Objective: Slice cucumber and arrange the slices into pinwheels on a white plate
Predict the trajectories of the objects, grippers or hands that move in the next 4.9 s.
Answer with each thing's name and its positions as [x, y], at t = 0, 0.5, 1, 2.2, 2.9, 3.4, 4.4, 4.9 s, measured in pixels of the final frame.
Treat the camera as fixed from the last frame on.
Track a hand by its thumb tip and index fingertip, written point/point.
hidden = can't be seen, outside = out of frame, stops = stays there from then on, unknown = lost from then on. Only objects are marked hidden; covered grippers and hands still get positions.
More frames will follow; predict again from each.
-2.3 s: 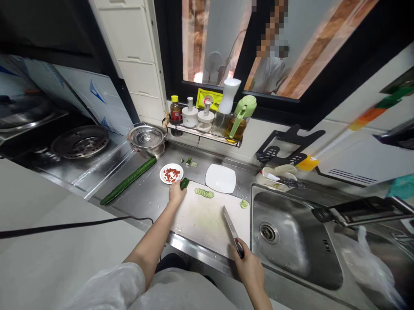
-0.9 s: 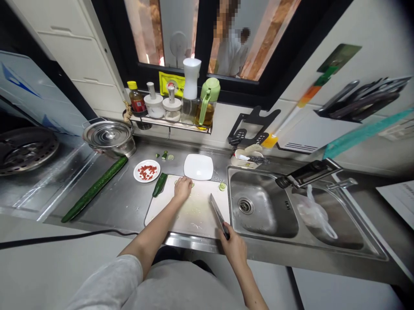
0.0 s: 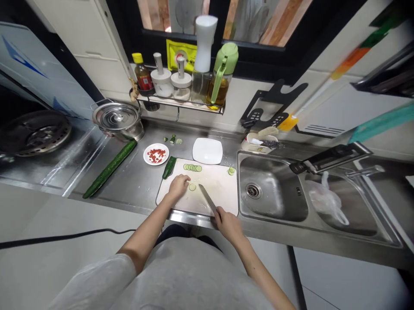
kitchen knife with black handle: [210, 201] [203, 200] [203, 200] [204, 202] [217, 209] [216, 206] [223, 207] [219, 205]
round cucumber slice: [193, 187] [193, 187] [193, 187] [193, 187] [194, 188] [178, 187] hidden hidden
round cucumber slice: [199, 169] [199, 169] [199, 169] [199, 169] [199, 169] [199, 169] [200, 169] [194, 192]
left hand: [188, 182]/[190, 181] [189, 187]/[190, 184] [188, 187]/[190, 184] [188, 187]/[190, 184] [190, 188]/[192, 185] [174, 187]/[176, 183] [199, 169]/[200, 168] [194, 191]/[197, 192]
right hand: [216, 212]/[216, 212] [210, 210]/[210, 210] [210, 209]/[210, 210] [214, 216]/[211, 213] [224, 221]/[223, 222] [224, 217]/[223, 219] [230, 220]/[229, 222] [226, 217]/[225, 220]

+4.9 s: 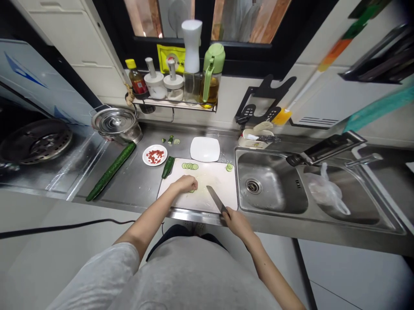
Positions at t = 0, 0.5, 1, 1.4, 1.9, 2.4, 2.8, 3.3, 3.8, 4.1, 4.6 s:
kitchen knife with black handle: [218, 201] [205, 201] [203, 201] [204, 201] [204, 199] [204, 199] [204, 200] [205, 201] [209, 205] [217, 203] [219, 201]
left hand: [193, 188]/[196, 190] [191, 192]/[190, 184] [192, 192]/[192, 187] [192, 192]/[193, 187] [192, 192]/[194, 187] [191, 192]/[193, 187] [192, 192]/[194, 187] [192, 192]/[194, 187] [190, 190]/[189, 187] [192, 191]/[191, 188] [184, 190]/[185, 190]
right hand: [225, 212]/[225, 215] [214, 212]/[213, 212] [212, 211]/[211, 209] [213, 210]/[211, 207] [213, 208]/[212, 207] [213, 208]/[212, 207] [213, 207]/[211, 207] [214, 210]/[212, 208] [221, 216]/[219, 216] [225, 214]/[224, 214] [226, 212]/[225, 214]

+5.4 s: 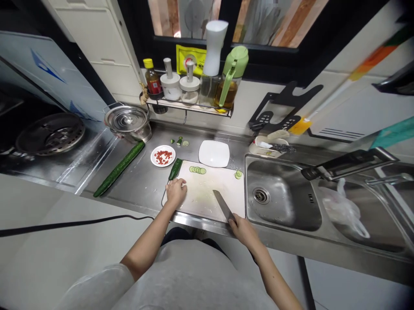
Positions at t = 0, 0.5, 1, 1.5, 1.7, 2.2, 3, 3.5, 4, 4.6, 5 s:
kitchen knife with black handle: [224, 208] [227, 209] [226, 208] [218, 206] [212, 208] [210, 206] [209, 204] [210, 203] [212, 209] [224, 206] [221, 206]
round cucumber slice: [203, 171] [204, 171] [203, 177] [200, 192] [198, 193] [199, 193] [199, 193] [199, 193] [200, 193] [201, 196] [183, 191]
left hand: [185, 186]/[186, 183] [203, 171]/[203, 168] [200, 175]/[202, 174] [196, 190]/[198, 190] [193, 189]/[196, 190] [194, 190]/[197, 189] [194, 190]/[198, 189] [194, 190]/[198, 189] [196, 191]/[197, 188] [201, 196]/[200, 195] [182, 191]/[182, 189]
right hand: [231, 219]/[231, 221] [233, 223]/[232, 224] [231, 220]/[231, 222] [224, 218]/[224, 219] [220, 219]/[219, 218] [218, 217]/[217, 216] [219, 215]/[217, 214] [220, 215]/[217, 214] [222, 221]/[220, 220] [230, 218]/[230, 219] [228, 218]/[228, 221]

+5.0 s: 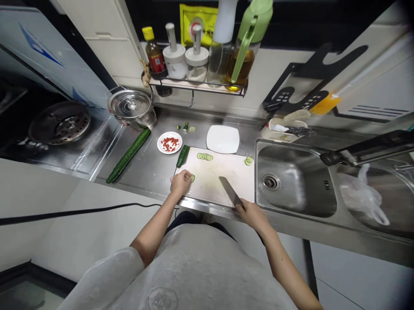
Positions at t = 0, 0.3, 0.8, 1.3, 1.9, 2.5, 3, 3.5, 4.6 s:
kitchen knife with black handle: [231, 193] [232, 193] [235, 193] [238, 194] [237, 194] [221, 193] [217, 191] stops
round cucumber slice: [210, 158] [210, 158] [210, 158] [211, 158] [209, 173] [206, 179] stops
left hand: [191, 178]/[191, 176] [190, 176]/[190, 176] [210, 159]/[210, 155] [209, 159]/[212, 156] [207, 169]/[211, 170] [201, 176]/[203, 175] [201, 177]/[204, 176] [201, 177]/[204, 176] [204, 179]/[204, 176]
right hand: [238, 205]/[238, 207] [239, 204]/[239, 206] [242, 206]/[241, 207] [245, 208]/[244, 210] [244, 207]/[242, 209] [229, 204]/[228, 206] [226, 202]/[224, 202] [226, 201]/[224, 202] [228, 204]/[224, 201]

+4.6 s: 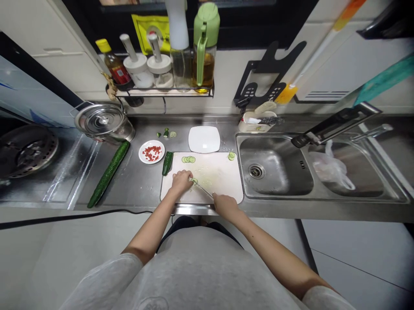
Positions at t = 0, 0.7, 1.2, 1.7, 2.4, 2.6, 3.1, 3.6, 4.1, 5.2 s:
kitchen knife with black handle: [206, 192] [213, 197] [213, 194] [216, 191] [222, 190] [221, 189] [212, 192] [207, 192] stops
round cucumber slice: [195, 182] [187, 182] [180, 183] hidden hidden hidden hidden hidden hidden hidden
round cucumber slice: [193, 159] [193, 159] [193, 159] [193, 159] [193, 161] [194, 165] [195, 181] stops
left hand: [192, 182]/[192, 179] [185, 181]/[185, 179] [177, 182]/[178, 179] [185, 170]/[185, 165] [190, 160]/[193, 158] [191, 164]/[193, 162] [190, 179]/[193, 176] stops
right hand: [218, 201]/[215, 200] [223, 208]/[221, 208] [223, 204]/[222, 205] [225, 201]/[225, 202] [231, 200]/[229, 201] [230, 200]/[229, 201] [221, 202]/[220, 203] [216, 199]/[215, 199] stops

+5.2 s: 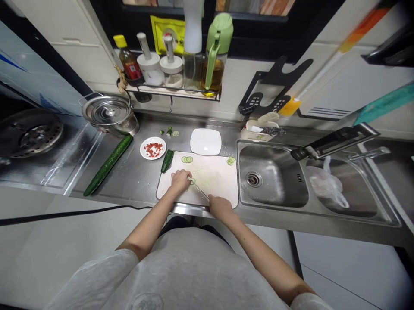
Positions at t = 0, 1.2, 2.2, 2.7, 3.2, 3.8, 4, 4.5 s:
kitchen knife with black handle: [203, 193] [211, 193] [207, 194] [207, 191] [211, 188] [215, 189] [216, 190] [205, 191]
round cucumber slice: [192, 181] [177, 181] [177, 181] [177, 181] hidden hidden hidden hidden
round cucumber slice: [190, 159] [190, 159] [190, 159] [190, 159] [190, 159] [190, 159] [193, 169] [194, 179]
right hand: [213, 203]/[210, 201] [219, 205]/[218, 205] [216, 204]/[215, 203] [215, 202]/[213, 203] [217, 199]/[217, 200] [221, 200]/[220, 202] [222, 200]/[221, 201] [214, 202]/[212, 201]

